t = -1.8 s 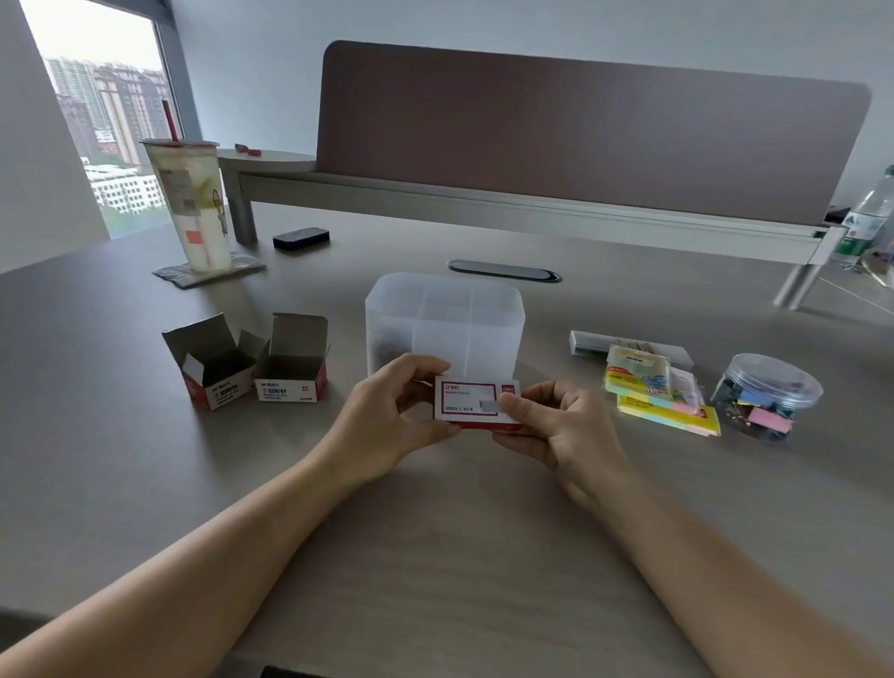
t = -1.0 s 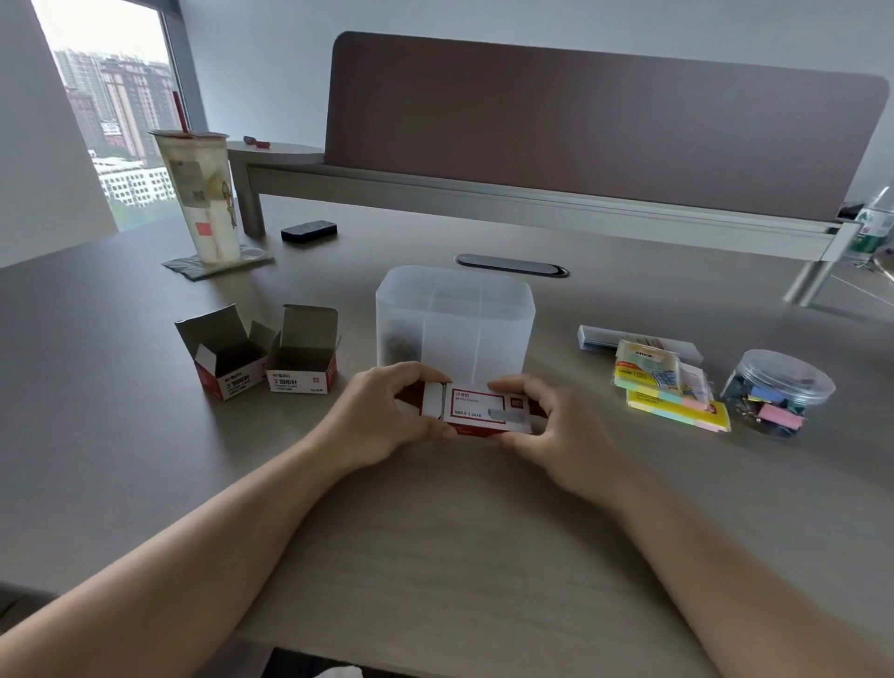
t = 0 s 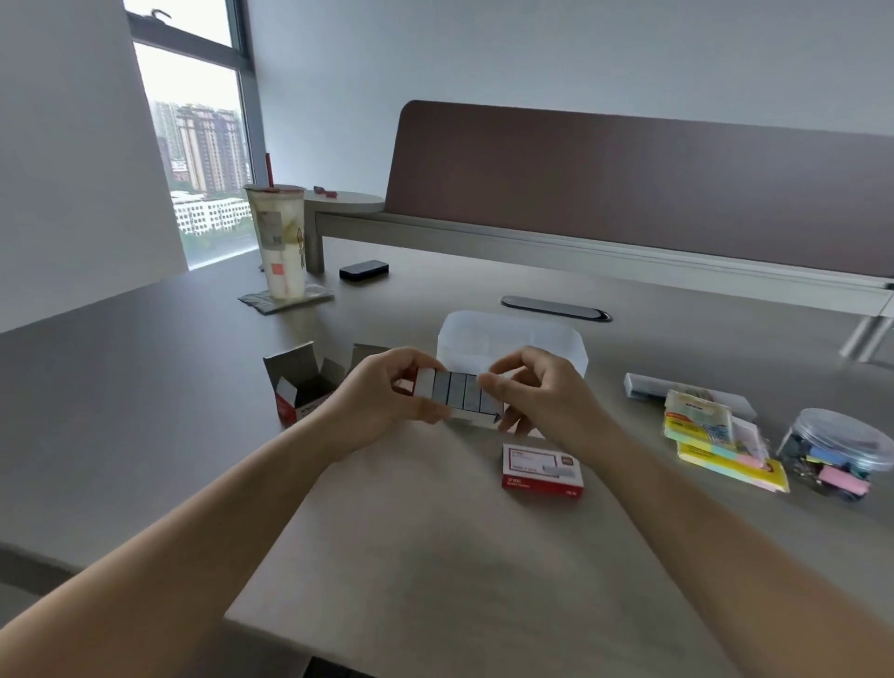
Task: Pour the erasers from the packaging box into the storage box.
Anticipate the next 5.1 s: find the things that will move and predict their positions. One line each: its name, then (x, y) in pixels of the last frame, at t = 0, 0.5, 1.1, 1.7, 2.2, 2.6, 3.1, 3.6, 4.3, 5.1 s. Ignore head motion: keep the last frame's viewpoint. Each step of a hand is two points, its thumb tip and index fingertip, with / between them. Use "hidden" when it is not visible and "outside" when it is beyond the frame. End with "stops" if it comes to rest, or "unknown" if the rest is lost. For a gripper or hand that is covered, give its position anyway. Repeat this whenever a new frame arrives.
grey cardboard inner tray: (458, 394) (479, 298) (500, 320) (501, 325) (507, 329) (502, 328) (507, 325) (507, 326) (505, 326) (512, 325)
bunch of grey staple strips: (462, 393) (481, 301) (498, 320) (500, 326) (505, 329) (501, 327) (506, 325) (505, 325) (504, 346) (502, 407)
left hand: (451, 412)/(454, 373) (493, 297)/(473, 278) (499, 333)/(499, 298) (496, 335)/(499, 297) (501, 343)/(502, 299) (496, 342)/(502, 293) (502, 344)/(514, 286) (512, 331)/(519, 282) (487, 309)/(517, 282) (501, 321)/(526, 277)
right hand: (472, 373)/(484, 373) (495, 300)/(502, 294) (511, 352)/(521, 322) (524, 345)/(516, 322) (525, 343)/(515, 327) (528, 342)/(512, 326) (524, 339)/(520, 325) (524, 349)/(522, 327) (521, 337)/(520, 326) (529, 334)/(523, 325)

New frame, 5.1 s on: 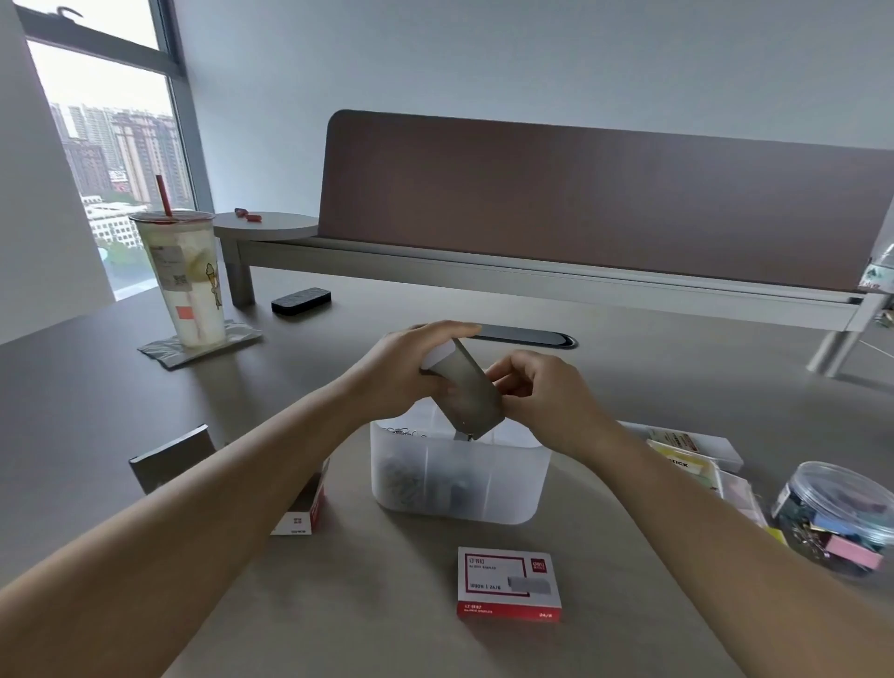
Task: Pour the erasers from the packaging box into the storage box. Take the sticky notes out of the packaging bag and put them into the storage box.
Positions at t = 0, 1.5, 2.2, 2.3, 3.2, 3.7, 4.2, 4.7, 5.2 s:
red and white box sleeve: (508, 583) (389, 573) (286, 481) (278, 482) stops
grey cardboard inner tray: (462, 389) (222, 587) (186, 498) (182, 514) stops
open red and white carton: (175, 460) (175, 460) (180, 433) stops
open red and white carton: (303, 509) (303, 509) (295, 429) stops
small clear bag with yellow header: (690, 466) (690, 466) (690, 466) (690, 466) (660, 479) (537, 503) (490, 517) (476, 492) (485, 489)
left hand: (451, 379)/(478, 322) (221, 607)/(186, 556) (207, 515)/(165, 444) (239, 533)/(213, 449) (599, 633)/(550, 515) (526, 532)/(535, 527) (476, 507)/(479, 524) (457, 492)/(459, 507) (467, 493)/(465, 514)
right hand: (484, 395)/(477, 383) (379, 617)/(370, 541) (272, 530)/(292, 439) (307, 557)/(313, 478) (687, 514)/(662, 481) (574, 521)/(579, 506) (534, 512)/(535, 528) (541, 506)/(545, 525) (526, 513)/(557, 526)

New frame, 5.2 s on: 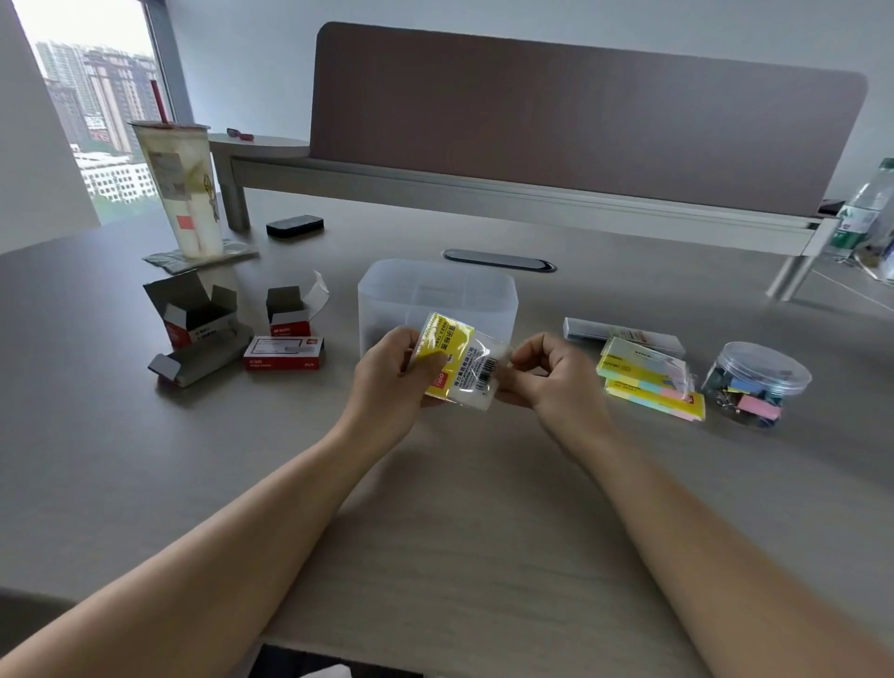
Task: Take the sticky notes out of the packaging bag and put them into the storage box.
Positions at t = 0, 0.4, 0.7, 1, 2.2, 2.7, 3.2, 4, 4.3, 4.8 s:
small clear bag with yellow header: (458, 361) (443, 348) (457, 341) (443, 343) (363, 361) (357, 353) (359, 350) (311, 400) (283, 392) (254, 386)
multicolored index tab pack: hidden hidden hidden hidden (518, 258) (504, 278) (498, 284) (482, 334) stops
left hand: (439, 349)/(436, 357) (419, 335)/(426, 336) (436, 331)/(448, 321) (410, 334)/(423, 324) (345, 346)/(344, 331) (337, 340)/(337, 325) (339, 339)/(339, 323) (290, 375)/(262, 331) (336, 436)/(305, 375) (438, 449)/(420, 351)
right hand: (488, 362)/(510, 365) (501, 361)/(504, 357) (487, 345)/(485, 346) (475, 351)/(477, 356) (539, 247)/(545, 206) (513, 252)/(498, 218) (498, 260)/(480, 234) (423, 439)/(432, 402) (429, 438)/(429, 400) (555, 403)/(566, 361)

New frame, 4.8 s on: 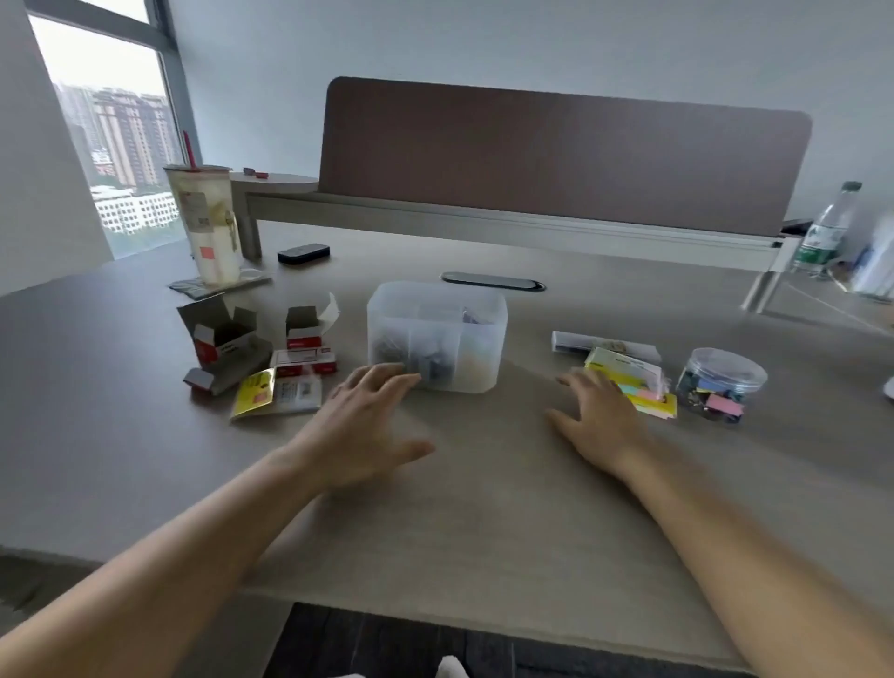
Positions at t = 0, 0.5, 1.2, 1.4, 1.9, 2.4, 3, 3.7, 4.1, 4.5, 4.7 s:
large clear bag with yellow header: (627, 373) (617, 378) (455, 393) (432, 393) (422, 387) (425, 380) (408, 333) (394, 233) (391, 229) (374, 235) (370, 241)
narrow green sticky note pad: hidden hidden hidden hidden hidden hidden hidden hidden (435, 204) (461, 221) (443, 269)
left hand: (441, 443)/(424, 360) (505, 459)/(489, 396) (446, 361)/(444, 355) (431, 358)/(433, 353) (416, 350)/(422, 351) (412, 339)/(414, 345) (386, 296)/(393, 296) (381, 202)/(386, 205) (376, 199)/(380, 203) (358, 211)/(362, 212) (357, 216)/(361, 216)
right hand: (544, 405)/(554, 368) (630, 390)/(610, 367) (485, 364)/(484, 346) (468, 362)/(461, 356) (477, 357)/(477, 358) (468, 367)/(483, 359) (478, 317)/(462, 318) (424, 217)/(427, 221) (436, 211)/(439, 215) (483, 207)/(480, 207) (450, 244)/(451, 248)

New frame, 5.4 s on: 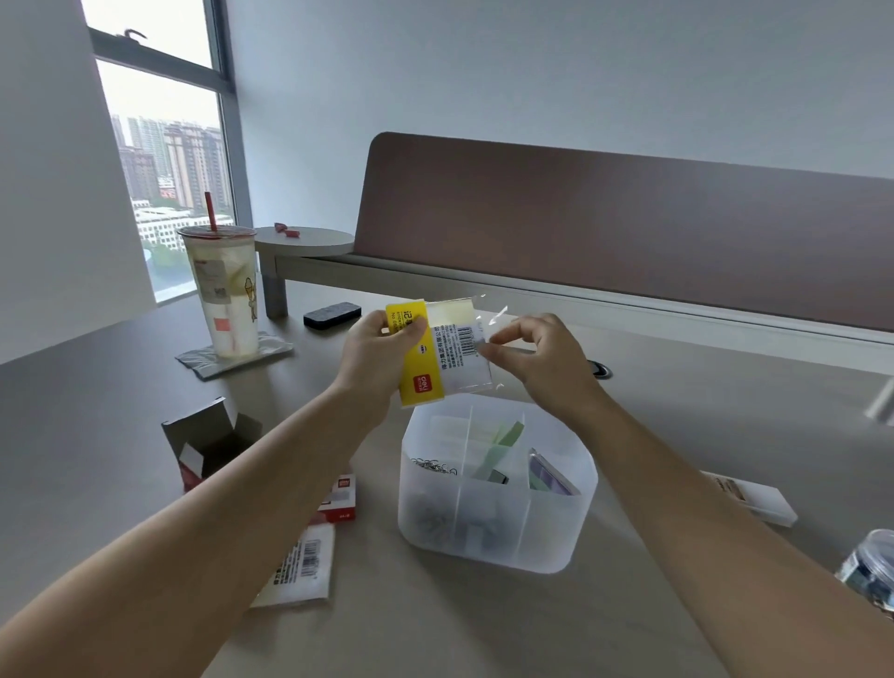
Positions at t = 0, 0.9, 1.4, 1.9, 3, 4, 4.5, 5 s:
large clear bag with yellow header: (439, 350) (430, 347) (402, 356) (419, 363) (422, 342) (391, 359) (385, 371) (303, 509)
wide sticky note pad with white backing: hidden (486, 343) (511, 381) (498, 411) (503, 423) stops
narrow pink sticky note pad: hidden hidden hidden hidden hidden (493, 391) (485, 424) (481, 447)
left hand: (420, 315)/(422, 316) (410, 309)/(416, 312) (384, 316)/(385, 319) (403, 325)/(405, 328) (404, 310)/(405, 307) (374, 324)/(370, 319) (370, 337)/(365, 331) (290, 454)/(267, 428)
right hand: (476, 338)/(484, 337) (494, 332)/(494, 345) (531, 350)/(531, 361) (485, 387)/(488, 378) (459, 356)/(464, 357) (496, 348)/(498, 349) (470, 407)/(470, 390) (485, 544)/(479, 484)

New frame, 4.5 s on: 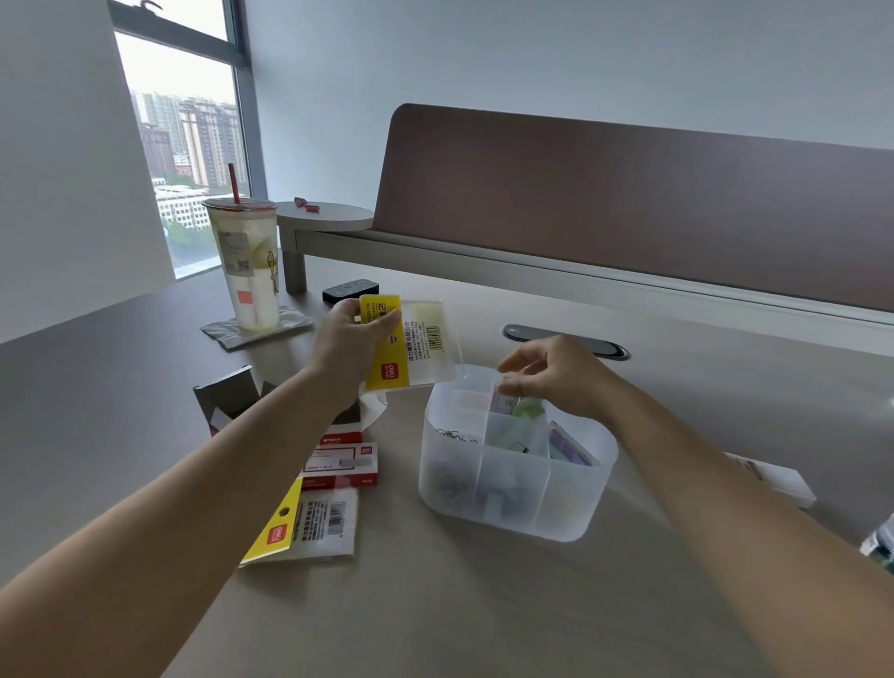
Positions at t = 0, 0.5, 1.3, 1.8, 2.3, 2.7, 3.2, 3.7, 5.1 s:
large clear bag with yellow header: (408, 343) (328, 476) (293, 528) stops
narrow pink sticky note pad: (504, 398) (502, 419) (502, 419) (502, 419) (502, 419) (502, 419) (502, 419) (502, 419) hidden
large clear bag with yellow header: (770, 569) (770, 569) (805, 583) (707, 572) (659, 588) (645, 590) (571, 585) (518, 532) (497, 471)
left hand: (393, 309)/(388, 303) (318, 419)/(295, 394) (555, 676)/(538, 563) (639, 605)/(623, 594) (649, 632)/(583, 536) (620, 590)/(616, 587) (581, 532)/(583, 544) (525, 471)/(525, 483) (473, 404)/(477, 427)
right hand: (491, 381)/(491, 364) (507, 509)/(502, 452) (701, 598)/(712, 523) (727, 583)/(704, 558) (660, 619)/(686, 544) (650, 585)/(716, 574) (589, 500)/(621, 541) (571, 488)/(595, 523) (603, 465)/(570, 465)

